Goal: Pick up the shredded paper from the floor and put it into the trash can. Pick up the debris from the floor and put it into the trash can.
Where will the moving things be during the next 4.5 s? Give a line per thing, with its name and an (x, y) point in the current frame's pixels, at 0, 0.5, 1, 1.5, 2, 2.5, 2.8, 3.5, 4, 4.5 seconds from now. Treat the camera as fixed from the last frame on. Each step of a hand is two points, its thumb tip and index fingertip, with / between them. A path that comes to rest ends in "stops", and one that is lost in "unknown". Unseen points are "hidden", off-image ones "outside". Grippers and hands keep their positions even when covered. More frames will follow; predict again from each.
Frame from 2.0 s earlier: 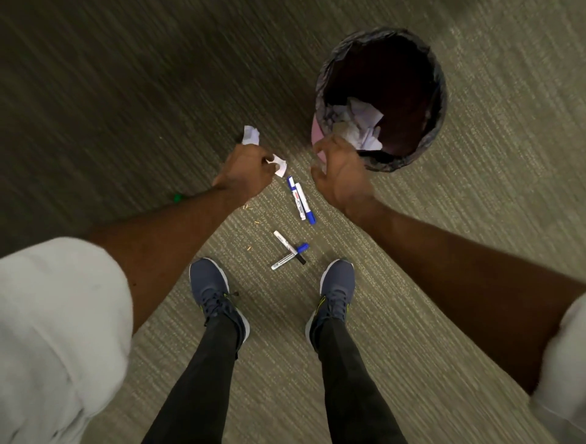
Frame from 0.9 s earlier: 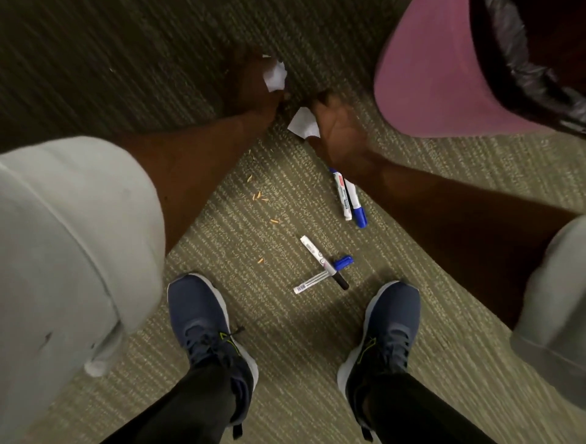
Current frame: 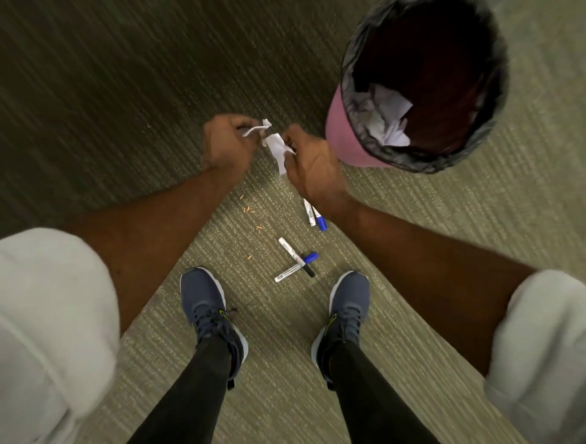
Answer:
white paper scrap: (258, 127) (337, 87) (384, 117) (384, 117) hidden hidden hidden hidden hidden hidden
white paper scrap: (277, 151) (413, 116) (400, 137) (400, 137) hidden hidden hidden hidden hidden hidden
left hand: (264, 130)/(260, 125) (370, 86)/(360, 73) (411, 148)/(408, 130) (258, 264)/(258, 257) (250, 263)/(245, 251) (244, 257)/(249, 258) (226, 230)/(229, 233) (214, 218)/(219, 222) (245, 214)/(247, 214) (239, 216)/(243, 222)
right hand: (288, 149)/(287, 140) (455, 117)/(466, 88) (475, 147)/(482, 127) (310, 240)/(305, 224) (260, 234)/(260, 230) (254, 224)/(258, 230) (248, 207)/(250, 210) (250, 207)/(250, 206) (243, 199)/(241, 194) (246, 193)/(242, 189)

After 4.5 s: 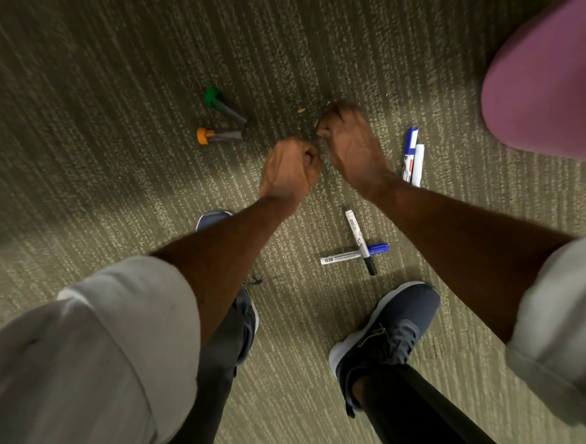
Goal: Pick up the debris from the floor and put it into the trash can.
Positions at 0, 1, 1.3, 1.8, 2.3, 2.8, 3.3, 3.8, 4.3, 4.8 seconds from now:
small tan debris bits: (320, 159) (320, 159) (320, 159) (320, 159) (320, 159) (321, 149) (322, 137) (323, 125) stops
left hand: (307, 161)/(312, 172) (290, 125)/(299, 117) (297, 120)/(296, 119) (257, 163)/(258, 166) (262, 155)/(262, 156) (269, 153)/(269, 159) (287, 136)/(291, 147) (300, 131)/(296, 126) (296, 130)/(295, 135) (309, 119)/(306, 124)
right hand: (327, 130)/(323, 122) (335, 115)/(331, 116) (316, 125)/(313, 126) (335, 127)/(333, 136) (340, 144)/(333, 133) (315, 128)/(313, 118) (328, 119)/(322, 121) (329, 121)/(327, 122) (332, 141)/(332, 133) (338, 131)/(338, 132)

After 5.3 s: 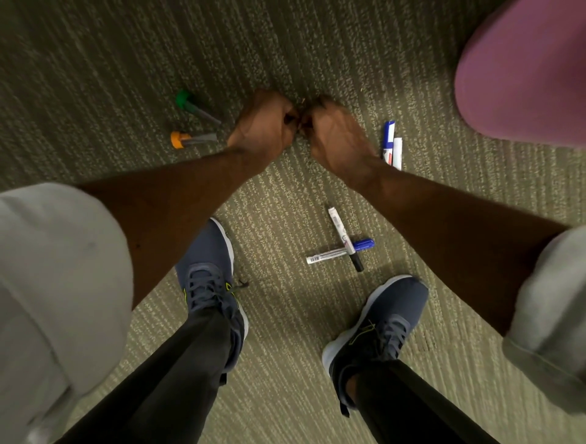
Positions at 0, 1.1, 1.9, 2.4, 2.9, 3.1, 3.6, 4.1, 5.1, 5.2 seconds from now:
small tan debris bits: (301, 119) hidden hidden hidden hidden hidden (301, 101) hidden hidden hidden

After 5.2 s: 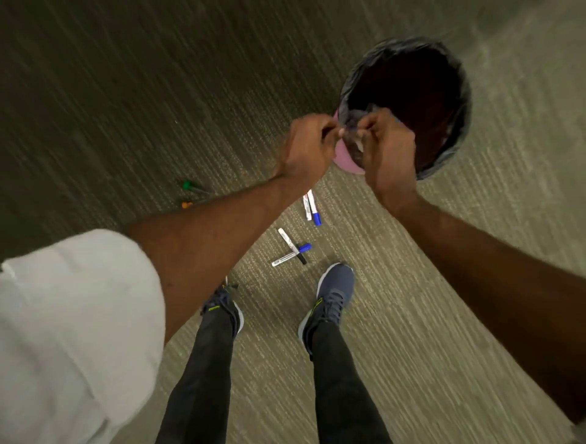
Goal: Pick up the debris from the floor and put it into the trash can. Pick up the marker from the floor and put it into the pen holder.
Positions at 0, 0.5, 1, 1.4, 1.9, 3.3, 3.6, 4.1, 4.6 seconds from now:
white marker with black cap: (292, 246) (292, 246) (292, 246) (292, 246) (296, 262) outside hidden hidden hidden
white marker with blue cap: (291, 255) (291, 255) (291, 255) (291, 255) (302, 251) outside hidden hidden hidden
blue-capped marker with red label: (307, 206) (307, 206) (307, 206) (307, 206) (307, 206) (99, 64) outside hidden hidden
white marker with blue cap: (313, 207) (313, 207) (313, 207) (313, 207) (313, 207) (132, 91) hidden hidden hidden
left hand: (338, 133)/(337, 139) (410, 86)/(399, 88) (315, 189)/(317, 185) (297, 273)/(298, 255) (286, 257)/(297, 242) outside/(75, 36) unknown
right hand: (368, 133)/(361, 132) (452, 111)/(444, 108) (359, 197)/(352, 193) (331, 232)/(327, 226) (296, 207)/(315, 195) (114, 106)/(99, 103) unknown

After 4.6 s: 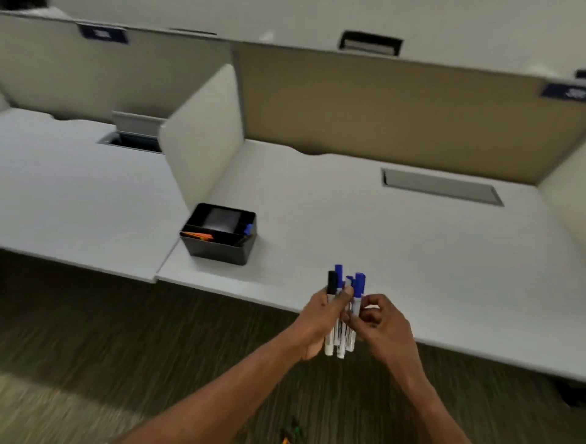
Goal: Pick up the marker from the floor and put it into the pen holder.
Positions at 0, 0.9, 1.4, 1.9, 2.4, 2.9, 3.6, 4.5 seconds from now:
white marker with black cap: (331, 311) (245, 180) (250, 194) (252, 192) hidden hidden hidden hidden
white marker with blue cap: (339, 304) (240, 158) (244, 170) (244, 168) hidden hidden hidden hidden
blue-capped marker with red label: (345, 318) (258, 173) (260, 194) hidden hidden hidden hidden hidden
white marker with blue cap: (355, 310) (263, 174) (267, 193) (264, 193) (259, 200) (253, 207) stops
left hand: (353, 287)/(359, 291) (251, 174)/(257, 177) (255, 181)/(264, 190) (253, 180)/(257, 192) (253, 197)/(256, 192) (250, 205)/(249, 191) (299, 320)/(290, 273) outside/(300, 417)
right hand: (344, 313)/(355, 304) (246, 185)/(248, 177) (254, 202)/(258, 191) (253, 201)/(258, 195) (253, 209)/(256, 196) (269, 217)/(279, 207) (324, 316)/(338, 288) outside/(333, 441)

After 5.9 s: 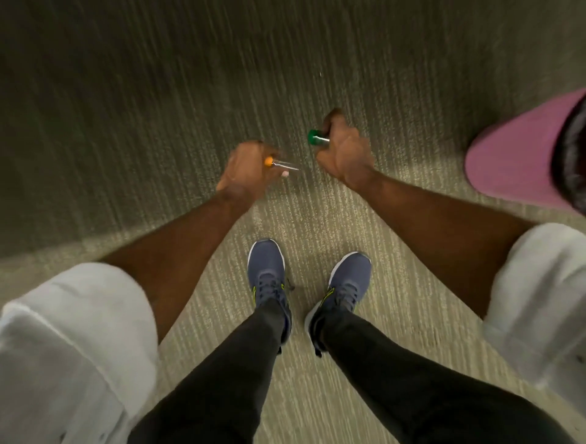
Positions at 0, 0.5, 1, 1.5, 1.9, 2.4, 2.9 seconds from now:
clear tube with orange cap: (279, 164) outside hidden hidden hidden hidden hidden
clear tube with green cap: (320, 138) outside hidden hidden hidden hidden hidden
left hand: (288, 174)/(282, 163) outside unknown
right hand: (318, 145)/(328, 126) outside unknown

